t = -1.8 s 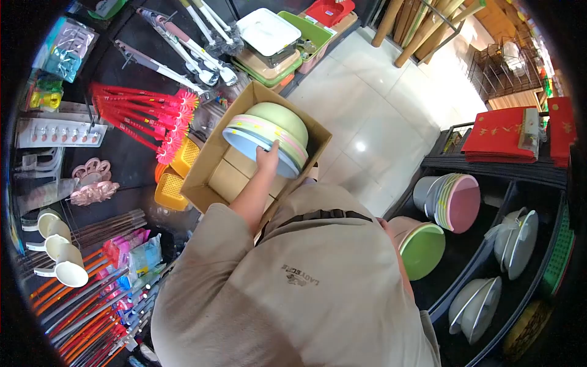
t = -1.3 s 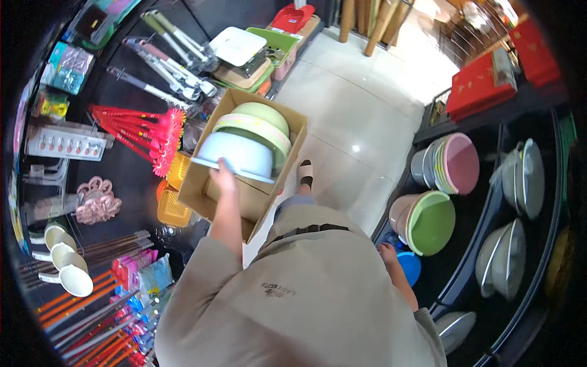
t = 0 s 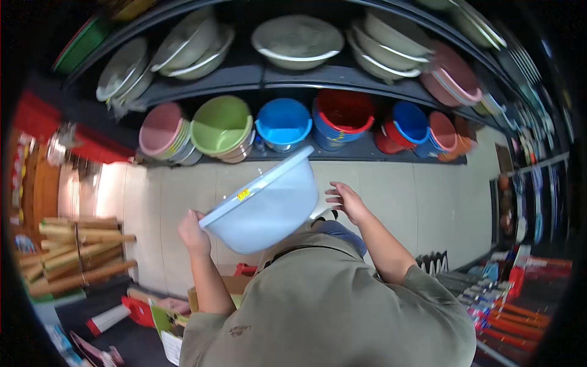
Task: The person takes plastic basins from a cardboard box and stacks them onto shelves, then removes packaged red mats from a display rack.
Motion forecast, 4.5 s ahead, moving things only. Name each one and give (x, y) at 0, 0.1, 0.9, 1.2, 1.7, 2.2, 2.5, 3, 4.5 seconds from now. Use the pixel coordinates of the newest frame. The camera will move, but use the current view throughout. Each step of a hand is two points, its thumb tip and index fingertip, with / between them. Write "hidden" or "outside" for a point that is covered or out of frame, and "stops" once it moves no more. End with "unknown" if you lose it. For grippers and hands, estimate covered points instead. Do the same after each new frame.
light blue plastic basin: (262, 204) (295, 205) (464, 206) (480, 196) (507, 177) (516, 181) (522, 179) (527, 148) (505, 114)
left hand: (188, 211)/(202, 220) (222, 197)/(232, 211) (460, 164)/(446, 151) (480, 154)/(469, 148) (503, 147)/(497, 138) (515, 154)/(510, 147) (524, 156)/(519, 147) (526, 138)/(520, 125) (505, 115)/(501, 108)
right hand: (339, 186)/(332, 185) (361, 180)/(352, 175) (490, 235)/(485, 225) (501, 230)/(496, 222) (517, 216)/(515, 212) (524, 214)/(520, 214) unknown

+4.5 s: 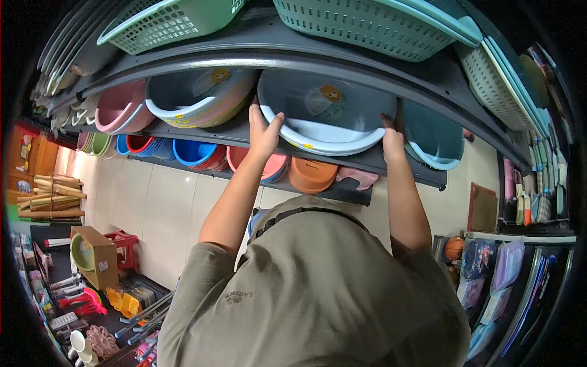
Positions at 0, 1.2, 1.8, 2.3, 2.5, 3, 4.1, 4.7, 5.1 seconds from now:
left hand: (279, 116)/(260, 98) (256, 129)/(247, 117) (209, 264)/(208, 265) (200, 292)/(203, 293) (189, 292)/(192, 292) (173, 287)/(178, 286) (94, 258)/(97, 258) (78, 239)/(79, 239) (73, 242)/(76, 245)
right hand: (382, 114)/(396, 102) (387, 158)/(392, 150) (244, 232)/(248, 226) (208, 235)/(211, 232) (216, 215)/(220, 214) (169, 188)/(171, 188) (113, 201)/(117, 200) (88, 178)/(90, 179) (81, 186)/(84, 185)

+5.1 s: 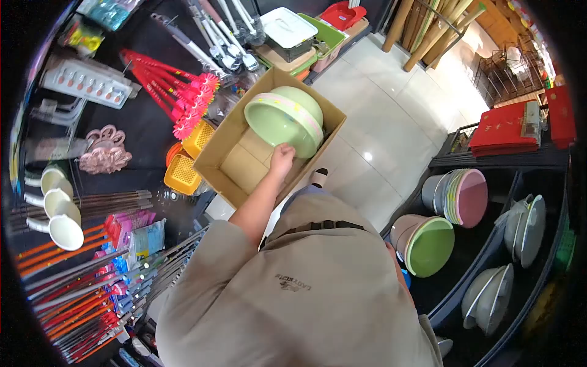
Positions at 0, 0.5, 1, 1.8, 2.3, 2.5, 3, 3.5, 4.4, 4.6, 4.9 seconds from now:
light green plastic basin: (282, 125) (281, 124) (273, 133) (398, 188) (400, 301) (372, 309) (349, 348) outside outside outside outside
left hand: (293, 150)/(287, 146) (298, 115)/(293, 117) (268, 127)/(263, 129) (425, 209)/(424, 196) (446, 314)/(442, 298) (429, 334)/(425, 318) (404, 364)/(410, 361) outside outside outside outside
right hand: (381, 243)/(380, 241) (386, 223)/(386, 222) (393, 227)/(391, 224) (362, 287)/(360, 285) (357, 340)/(360, 331) (342, 362)/(347, 350) outside outside outside outside outside

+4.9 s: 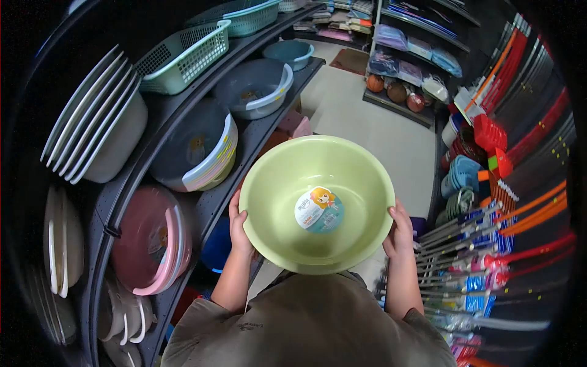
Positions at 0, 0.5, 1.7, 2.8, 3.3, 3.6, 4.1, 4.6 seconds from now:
light green plastic basin: (317, 205) (336, 98) (264, 61) (267, 75) (267, 77) (264, 84) (255, 85) (255, 85)
left hand: (244, 212)/(243, 191) (262, 150)/(258, 141) (232, 91)/(226, 92) (265, 95)/(249, 99) (266, 98)/(250, 101) (266, 101)/(252, 105) (310, 183)/(310, 184) (369, 276)/(368, 277)
right hand: (394, 207)/(386, 193) (391, 116)/(382, 107) (283, 44)/(280, 42) (278, 61)/(273, 60) (278, 62)/(273, 62) (279, 59)/(275, 60) (298, 131)/(298, 136) (301, 234)/(301, 235)

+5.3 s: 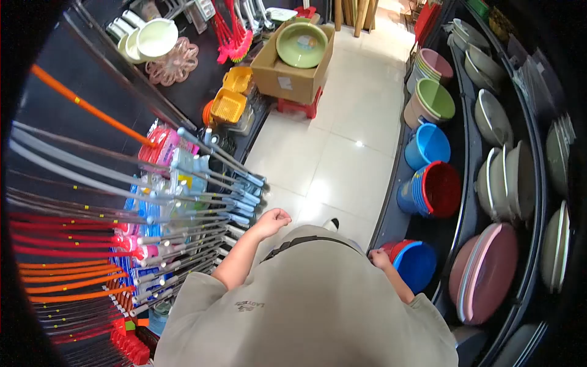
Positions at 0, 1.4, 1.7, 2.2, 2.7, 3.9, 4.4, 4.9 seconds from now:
light green plastic basin: (301, 46) (301, 46) (301, 46) (301, 46) (301, 42) (315, 15) (400, 33) (434, 59)
left hand: (290, 220)/(288, 219) (312, 56)/(309, 58) (318, 44)/(314, 45) (322, 27)/(317, 31) (316, 28)/(310, 32) (334, 5)/(329, 5) (396, 13)/(395, 14) (436, 38)/(437, 39)
right hand: (371, 250)/(368, 253) (383, 118)/(382, 119) (389, 105)/(389, 109) (399, 81)/(399, 83) (391, 59)/(392, 62) (404, 88)/(404, 91) (420, 90)/(419, 93) (443, 46)/(450, 46)

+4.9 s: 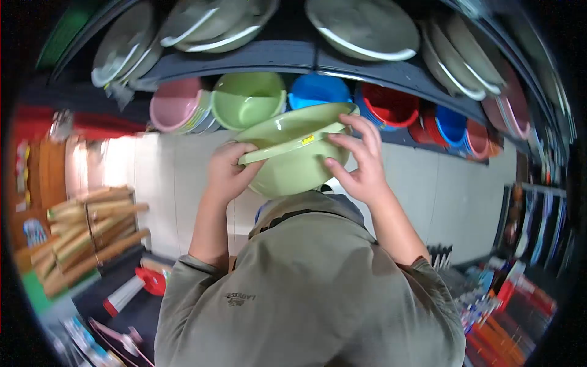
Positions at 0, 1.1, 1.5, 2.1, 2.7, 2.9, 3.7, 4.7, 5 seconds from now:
light green plastic basin: (298, 150) (446, 232) (461, 231) (487, 211) (518, 218) (520, 221) (540, 195) (540, 149) (534, 147)
left hand: (261, 160)/(257, 154) (467, 238)/(467, 232) (486, 232)/(487, 228) (514, 207)/(517, 206) (530, 219)/(537, 201) (532, 220)/(538, 204) (548, 190)/(550, 175) (548, 143)/(547, 136) (541, 139)/(539, 134)
right hand: (332, 159)/(335, 138) (474, 257)/(481, 251) (487, 255)/(495, 250) (506, 246)/(503, 237) (520, 253)/(520, 250) (523, 254)/(524, 252) (549, 223)/(549, 222) (554, 154)/(553, 149) (548, 150)/(548, 146)

